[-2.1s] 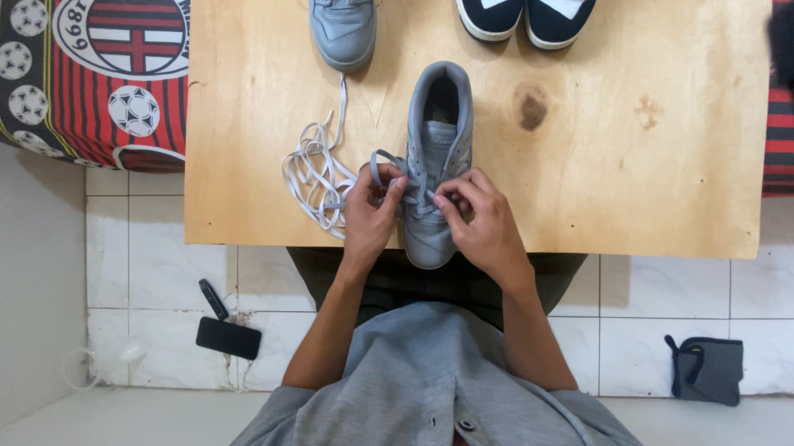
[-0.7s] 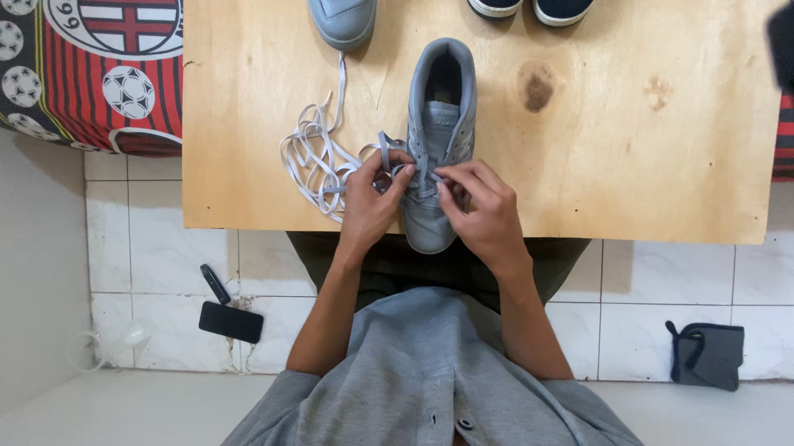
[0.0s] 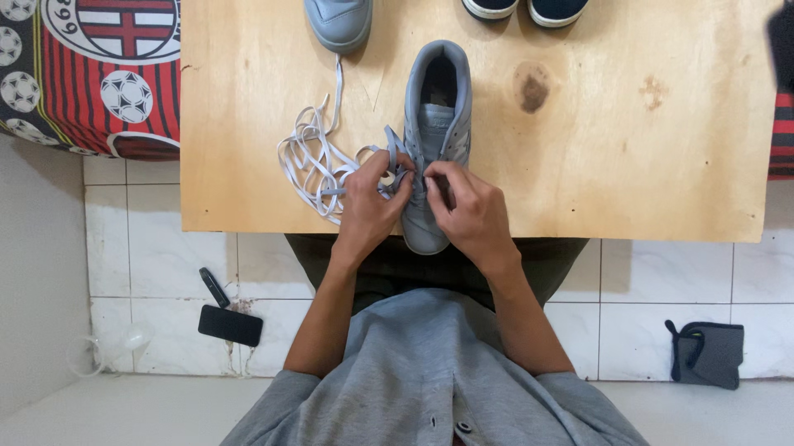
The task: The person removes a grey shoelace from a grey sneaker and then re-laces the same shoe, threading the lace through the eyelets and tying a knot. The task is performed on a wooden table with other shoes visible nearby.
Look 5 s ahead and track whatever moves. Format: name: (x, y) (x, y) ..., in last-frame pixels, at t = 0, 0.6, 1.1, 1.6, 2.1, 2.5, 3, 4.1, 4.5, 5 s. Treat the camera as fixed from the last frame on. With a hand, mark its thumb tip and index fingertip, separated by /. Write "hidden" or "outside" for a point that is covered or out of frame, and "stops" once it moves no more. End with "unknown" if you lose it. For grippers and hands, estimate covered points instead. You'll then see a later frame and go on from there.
grey shoelace: (408, 176) (409, 173) (410, 177) (408, 178) (407, 178) (382, 158) (394, 163) (481, 167) (426, 175) (416, 190)
left hand: (412, 176)/(405, 165) (411, 164)/(397, 173) (410, 170)/(403, 171) (404, 167)/(401, 167) (400, 161)/(395, 163) (357, 144)/(334, 133) (390, 175)/(389, 179) (381, 170)/(388, 155) (410, 178)/(420, 174) (395, 186)/(398, 173)
right hand: (427, 179)/(431, 170) (428, 186)/(431, 166) (436, 192)/(436, 178) (447, 197)/(446, 187) (444, 182)/(448, 170) (406, 199)/(410, 174) (410, 181)/(417, 172) (516, 141)/(508, 130) (409, 210)/(401, 198) (419, 205)/(402, 188)

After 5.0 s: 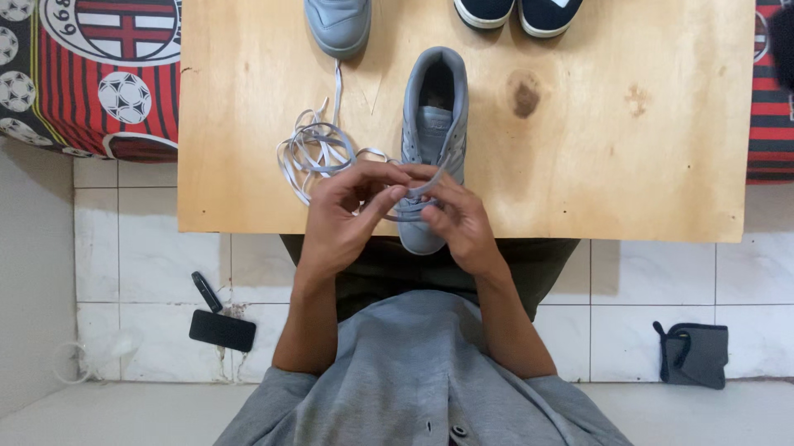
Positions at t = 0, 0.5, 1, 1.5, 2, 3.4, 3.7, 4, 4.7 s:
grey shoelace: (419, 193) (430, 178) (431, 169) (434, 166) (437, 176) (439, 167) (443, 172) stops
left hand: (400, 188)/(403, 177) (398, 188)/(396, 175) (428, 172)/(420, 159) (432, 173)/(423, 161) (437, 175)/(437, 165) (434, 168)/(432, 158) (440, 166)/(439, 160) stops
right hand: (422, 208)/(405, 192) (471, 161)/(466, 152) (442, 168)/(447, 162) (450, 159)/(453, 154) (445, 176)/(451, 165) (452, 161)/(461, 151) (453, 163)/(460, 154) (456, 166)/(461, 159) (457, 169)/(460, 159)

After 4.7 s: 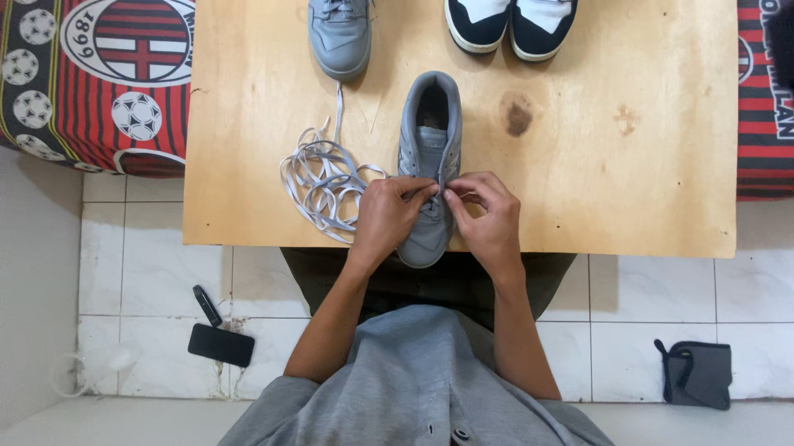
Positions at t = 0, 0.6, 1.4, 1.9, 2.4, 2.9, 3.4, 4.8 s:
grey shoelace: (434, 197) (437, 187) (437, 189) (437, 190) (475, 170) (460, 172) (456, 184) (502, 187)
right hand: (448, 193)/(450, 184) (454, 183)/(455, 169) (455, 181)/(461, 173) (448, 186)/(454, 179) (548, 144)/(565, 135) (482, 159)/(488, 158) (443, 182)/(452, 178) (624, 171)/(629, 143)

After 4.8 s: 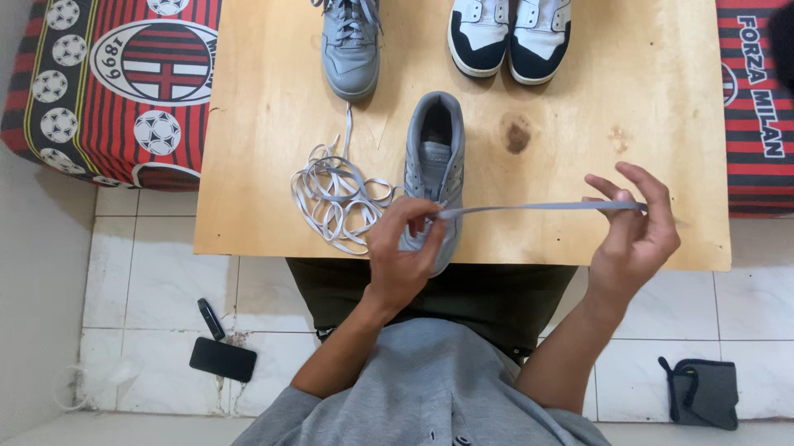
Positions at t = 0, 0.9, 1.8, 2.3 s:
grey shoelace: (502, 207) (419, 188) (453, 215) (448, 216)
left hand: (444, 218)/(440, 207) (354, 187)/(340, 155) (415, 203)/(429, 199) (355, 183)/(367, 176)
right hand: (619, 193)/(622, 167) (475, 223)/(466, 224) (508, 235)/(506, 234) (531, 217)/(526, 217)

